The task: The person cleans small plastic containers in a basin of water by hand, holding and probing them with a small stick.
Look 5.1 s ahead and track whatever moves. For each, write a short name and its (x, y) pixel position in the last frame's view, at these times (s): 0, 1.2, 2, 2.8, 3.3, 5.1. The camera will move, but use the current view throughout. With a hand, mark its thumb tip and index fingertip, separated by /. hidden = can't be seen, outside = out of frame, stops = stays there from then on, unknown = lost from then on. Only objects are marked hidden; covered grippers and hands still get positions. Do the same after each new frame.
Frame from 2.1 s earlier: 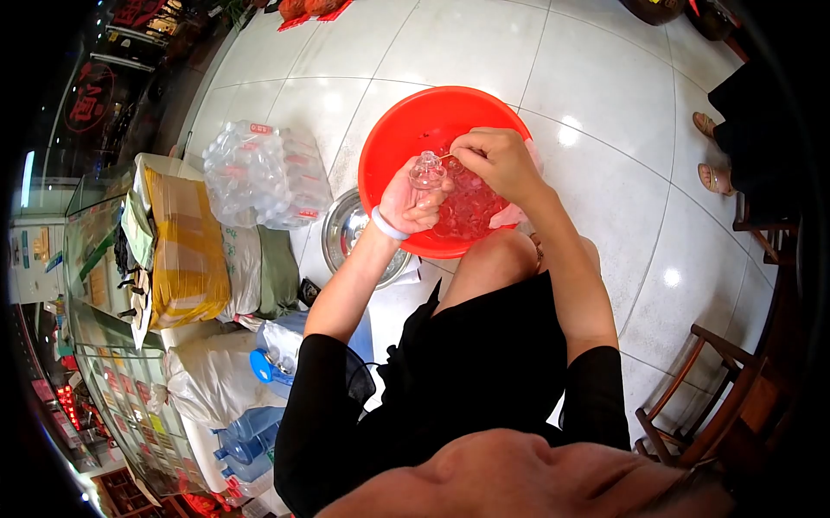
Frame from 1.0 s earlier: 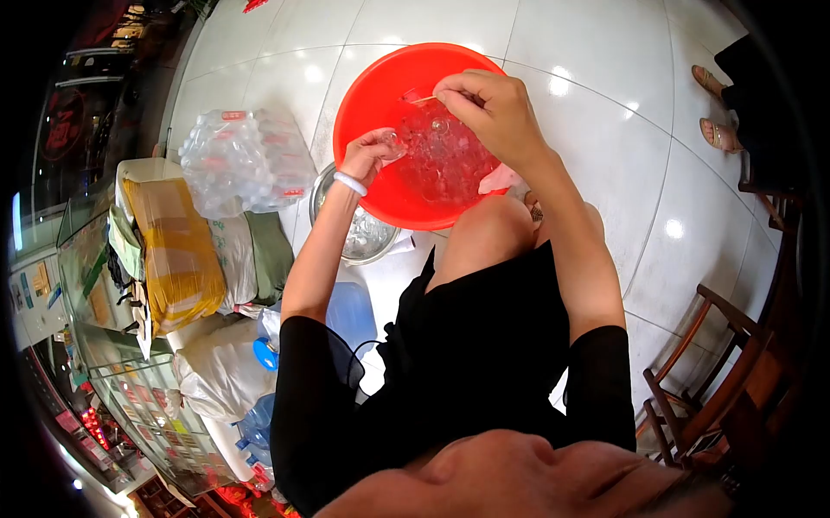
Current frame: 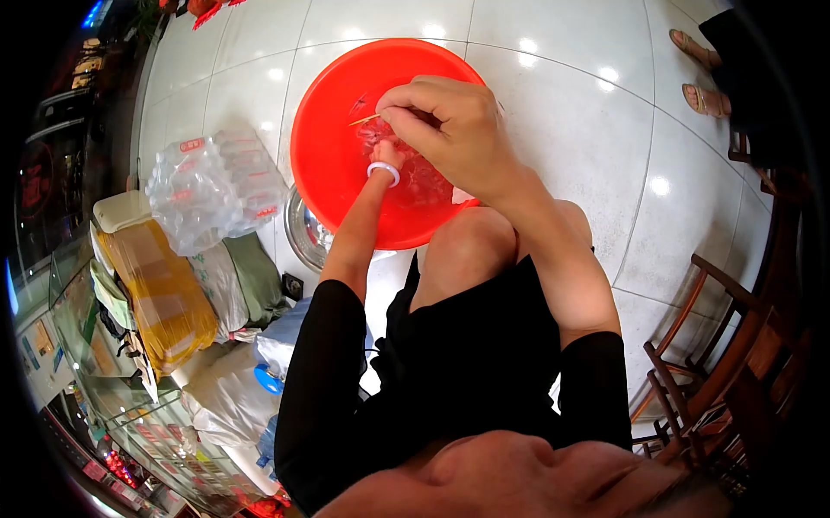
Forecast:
small clear cup: hidden hidden (393, 155) (373, 148) hidden hidden
left hand: (410, 153)/(399, 139) (411, 154)/(399, 140) (393, 151)/(397, 136) (383, 157)/(374, 142) (407, 140)/(398, 124) (385, 165)/(381, 154)
right hand: (398, 116)/(398, 115) (398, 115)/(398, 114) (411, 109)/(406, 110) (398, 118)/(396, 110) (395, 114)/(392, 110) (394, 103)/(389, 96)

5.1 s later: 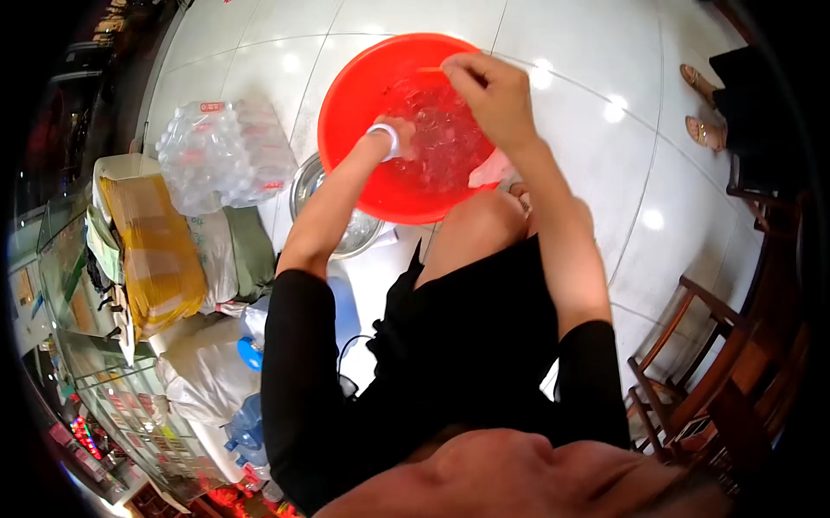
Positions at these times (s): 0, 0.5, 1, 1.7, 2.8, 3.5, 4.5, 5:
thin wooden stick: (431, 70) (426, 65) (439, 57) (449, 52) (431, 52) hidden (355, 161) (362, 145)
small clear cup: hidden (415, 118) (405, 101) (423, 124) (325, 192) hidden hidden hidden
left hand: (408, 145)/(406, 136) (415, 111)/(427, 113) (392, 85)/(421, 94) (428, 122)/(435, 128) (334, 190)/(325, 185) (396, 86)/(396, 77) (390, 91)/(393, 78) (383, 79)/(383, 70)
right hand: (452, 72)/(447, 67) (458, 67)/(455, 60) (466, 65)/(461, 59) (477, 61)/(476, 56) (443, 63)/(440, 63) (373, 154)/(367, 148) (364, 164)/(357, 171) (378, 153)/(369, 155)

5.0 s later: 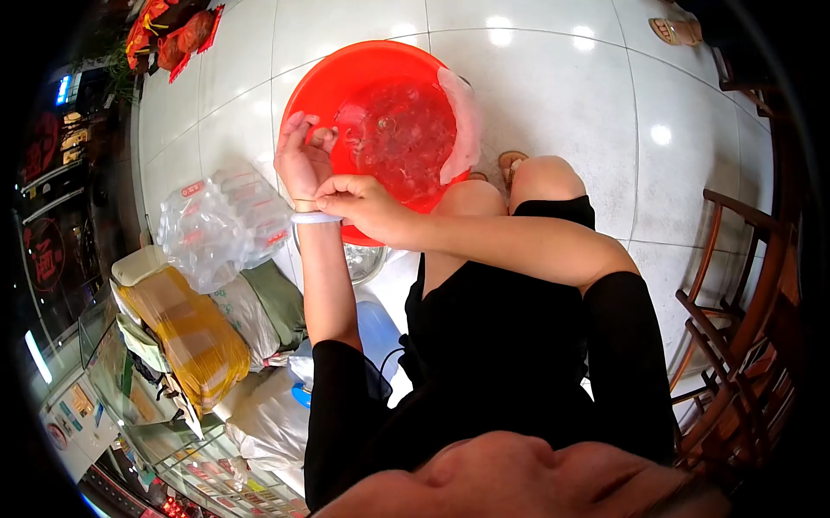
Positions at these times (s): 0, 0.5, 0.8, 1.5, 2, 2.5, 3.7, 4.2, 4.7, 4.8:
thin wooden stick: (303, 201) (307, 251) (304, 237) (294, 191) (292, 198) (310, 139) (322, 90) stops
left hand: (303, 124)/(301, 114) (352, 122)/(352, 110) (373, 131)/(371, 120) (444, 118)/(435, 110) (442, 119)/(432, 113) (406, 119)/(407, 117) (330, 160)/(359, 150) (356, 163)/(365, 160) (375, 177)/(358, 172) (375, 179)/(362, 171)
right hand: (320, 202)/(315, 206) (321, 250)/(319, 253) (319, 223)/(318, 223) (315, 188)/(315, 193) (315, 197)/(316, 196) (322, 144)/(322, 146) (336, 97)/(333, 101) stops

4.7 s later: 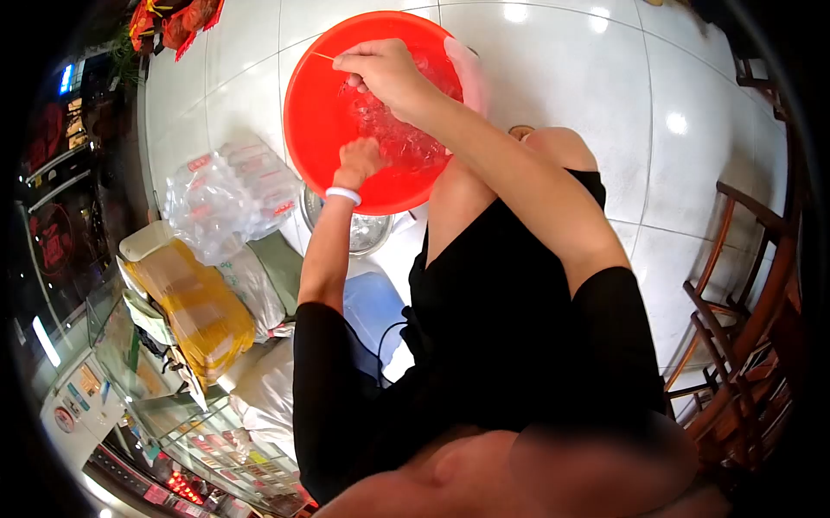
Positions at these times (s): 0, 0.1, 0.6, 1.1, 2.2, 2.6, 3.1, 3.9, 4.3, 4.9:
thin wooden stick: (323, 56) (322, 56) (317, 64) (321, 57) (326, 76) (322, 76) (322, 81) (315, 87) (313, 97) (317, 88)
small clear cup: (368, 144) (368, 145) (354, 145) (346, 150) (370, 168) (368, 171) (365, 175) hidden hidden (362, 150)
left hand: (381, 147)/(364, 142) (381, 148)/(368, 141) (365, 153)/(353, 140) (348, 155)/(346, 146) (371, 165)/(372, 161) (361, 169)/(364, 160) (364, 179)/(363, 168) (366, 159)/(369, 153) (369, 173)/(362, 172) (369, 156)/(367, 148)
right hand: (336, 61)/(333, 64) (335, 60)/(333, 63) (332, 67)/(329, 72) (338, 65)/(336, 69) (345, 75)/(344, 82) (340, 78)/(342, 87) (336, 81)/(338, 87) (331, 88)/(334, 91) (329, 96)/(333, 101) (333, 89)/(335, 92)

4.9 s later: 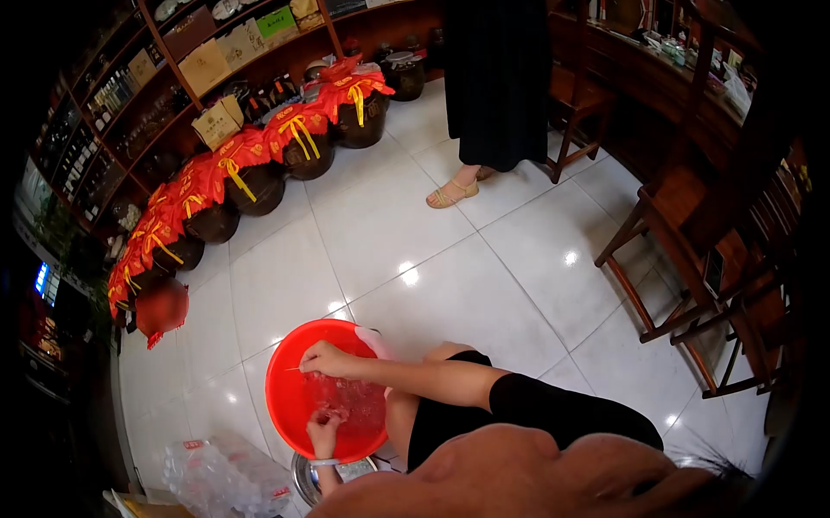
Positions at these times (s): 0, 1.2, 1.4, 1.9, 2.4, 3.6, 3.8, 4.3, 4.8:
thin wooden stick: (293, 369) (295, 375) (297, 380) (299, 383) (301, 389) (315, 400) (314, 400) (313, 403) (307, 407)
small clear cup: (331, 414) (346, 429) stops
left hand: (336, 417)/(334, 413) (358, 429)/(339, 424) stops
right hand: (302, 368)/(304, 371) (304, 372)/(305, 374) (305, 377)/(307, 378) (309, 380)/(311, 381) (310, 385)/(313, 385) (320, 394)/(322, 391) (320, 394)/(322, 391) (319, 395)/(322, 396) (315, 398)/(319, 397)

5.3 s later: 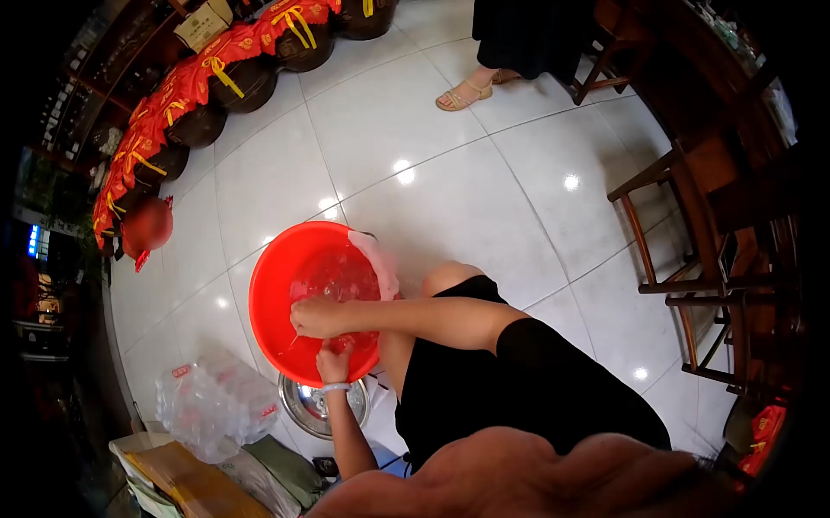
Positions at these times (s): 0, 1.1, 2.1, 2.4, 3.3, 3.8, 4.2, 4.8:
thin wooden stick: (293, 341) hidden (335, 292) (335, 291) (332, 289) hidden hidden hidden
small clear cup: (338, 346) (337, 343) (310, 356) (313, 359) (274, 378) (239, 393) (244, 401) (251, 435)
left hand: (350, 344)/(334, 338) (346, 341)/(331, 335) (316, 359)/(307, 353) (305, 353)/(306, 345) (313, 340)/(319, 340) (223, 386)/(250, 388) (226, 389)/(259, 403) (219, 429)/(255, 419)
right hand: (303, 327)/(308, 327) (327, 386)/(329, 382) (341, 295)/(343, 300) (342, 288)/(341, 291) (339, 296)/(338, 301) (339, 300)/(339, 306) stops

